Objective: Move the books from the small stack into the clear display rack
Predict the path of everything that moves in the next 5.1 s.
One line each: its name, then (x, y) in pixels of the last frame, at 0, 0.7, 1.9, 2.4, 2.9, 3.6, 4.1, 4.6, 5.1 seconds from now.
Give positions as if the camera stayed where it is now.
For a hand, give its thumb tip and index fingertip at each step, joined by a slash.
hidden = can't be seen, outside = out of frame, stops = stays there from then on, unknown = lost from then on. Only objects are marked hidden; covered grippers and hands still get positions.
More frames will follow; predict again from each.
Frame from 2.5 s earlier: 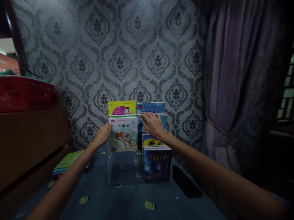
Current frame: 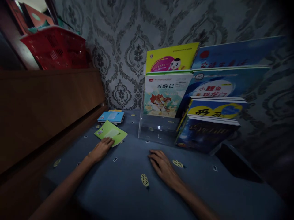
green paperback with guitar boy cover: (111, 133) (135, 171) (137, 172) (139, 174) (141, 174) (138, 175) (137, 171) (140, 205) outside
left hand: (109, 145)/(116, 142) (123, 200)/(136, 192) (125, 154)/(130, 150) (136, 159)/(145, 155) (138, 201)/(155, 203) (122, 163)/(129, 157) (122, 160)/(128, 154) (117, 192)/(129, 183) (113, 218)/(125, 204)
right hand: (152, 159)/(147, 158) (150, 160)/(146, 158) (153, 159)/(148, 150) (153, 159)/(149, 151) (153, 159)/(149, 151) (147, 161)/(144, 155) (128, 207)/(118, 195) outside outside

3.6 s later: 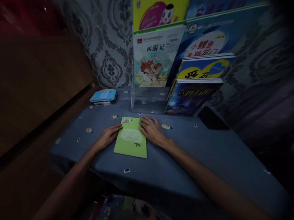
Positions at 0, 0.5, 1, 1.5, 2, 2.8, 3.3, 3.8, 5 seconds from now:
green paperback with guitar boy cover: (131, 137) (131, 134) (135, 156) (134, 173) (135, 130) (129, 135) (130, 135) (131, 139) (137, 137)
left hand: (118, 132)/(124, 127) (118, 130)/(123, 125) (116, 152)/(125, 144) (113, 167)/(123, 157) (122, 124)/(125, 123) (141, 143)/(138, 134) (139, 140)/(136, 141) (130, 137)/(130, 131) (128, 127)/(133, 122)
right hand: (140, 127)/(137, 124) (125, 160)/(117, 154) (145, 189)/(131, 172) (154, 197)/(140, 188) (145, 120)/(143, 118) (153, 125)/(148, 123) (155, 124)/(150, 120) (151, 127)/(147, 123) (148, 126)/(144, 122)

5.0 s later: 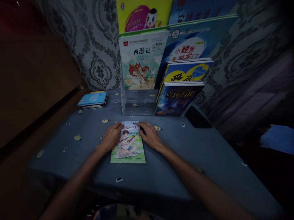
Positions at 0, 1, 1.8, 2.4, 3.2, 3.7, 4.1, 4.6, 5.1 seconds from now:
green paperback with guitar boy cover: (129, 142) (128, 140) (128, 141) (128, 142) (133, 136) (136, 136) (135, 136) stops
left hand: (120, 131)/(124, 125) (135, 156)/(140, 150) (135, 161)/(141, 155) (120, 137)/(120, 128) (122, 119)/(121, 119) (124, 115)/(130, 119) (122, 115)/(129, 118) (121, 113)/(126, 116) (120, 114)/(125, 116)
right hand: (139, 129)/(135, 125) (140, 130)/(135, 126) (140, 131)/(135, 127) (140, 132)/(135, 129) (142, 126)/(141, 122) (144, 123)/(138, 126) stops

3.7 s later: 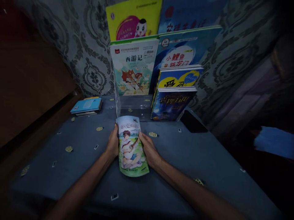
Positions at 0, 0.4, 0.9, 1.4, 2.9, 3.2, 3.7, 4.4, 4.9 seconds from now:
green paperback with guitar boy cover: (131, 146) (130, 145) (128, 144) (128, 144) (117, 150) (121, 153) (116, 153) (120, 153) (117, 154)
left hand: (118, 123)/(125, 126) (116, 123)/(124, 125) (114, 121)/(121, 124) (114, 122)/(120, 124) (118, 124)/(117, 126) (124, 137)/(122, 131) (132, 147)/(129, 142) (119, 140)/(118, 135) (106, 129)/(109, 133)
right hand: (138, 132)/(133, 134) (137, 131)/(132, 133) (137, 131)/(134, 132) (137, 131)/(134, 132) (135, 135)/(131, 135) (138, 130)/(134, 135) (140, 128)/(131, 134) (132, 140)/(130, 137) (130, 139)/(126, 138)

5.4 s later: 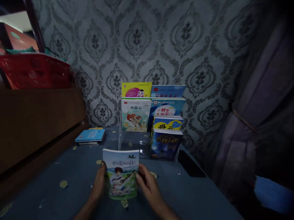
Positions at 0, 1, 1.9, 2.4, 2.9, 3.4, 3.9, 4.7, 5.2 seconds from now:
green paperback with guitar boy cover: (121, 174) (122, 169) (135, 118) (133, 122) (133, 128) stops
right hand: (135, 171)/(130, 165) (135, 170)/(130, 165) (146, 123)/(143, 119) (144, 126)/(141, 122) (144, 131)/(141, 129) (141, 134)/(144, 124) (141, 134)/(143, 124) stops

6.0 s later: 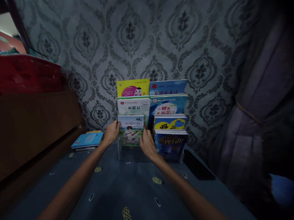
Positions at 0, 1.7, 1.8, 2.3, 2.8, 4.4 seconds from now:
right hand: (142, 136)/(142, 127) (116, 178)/(112, 183) (117, 182)/(112, 183) (119, 183)/(112, 181) stops

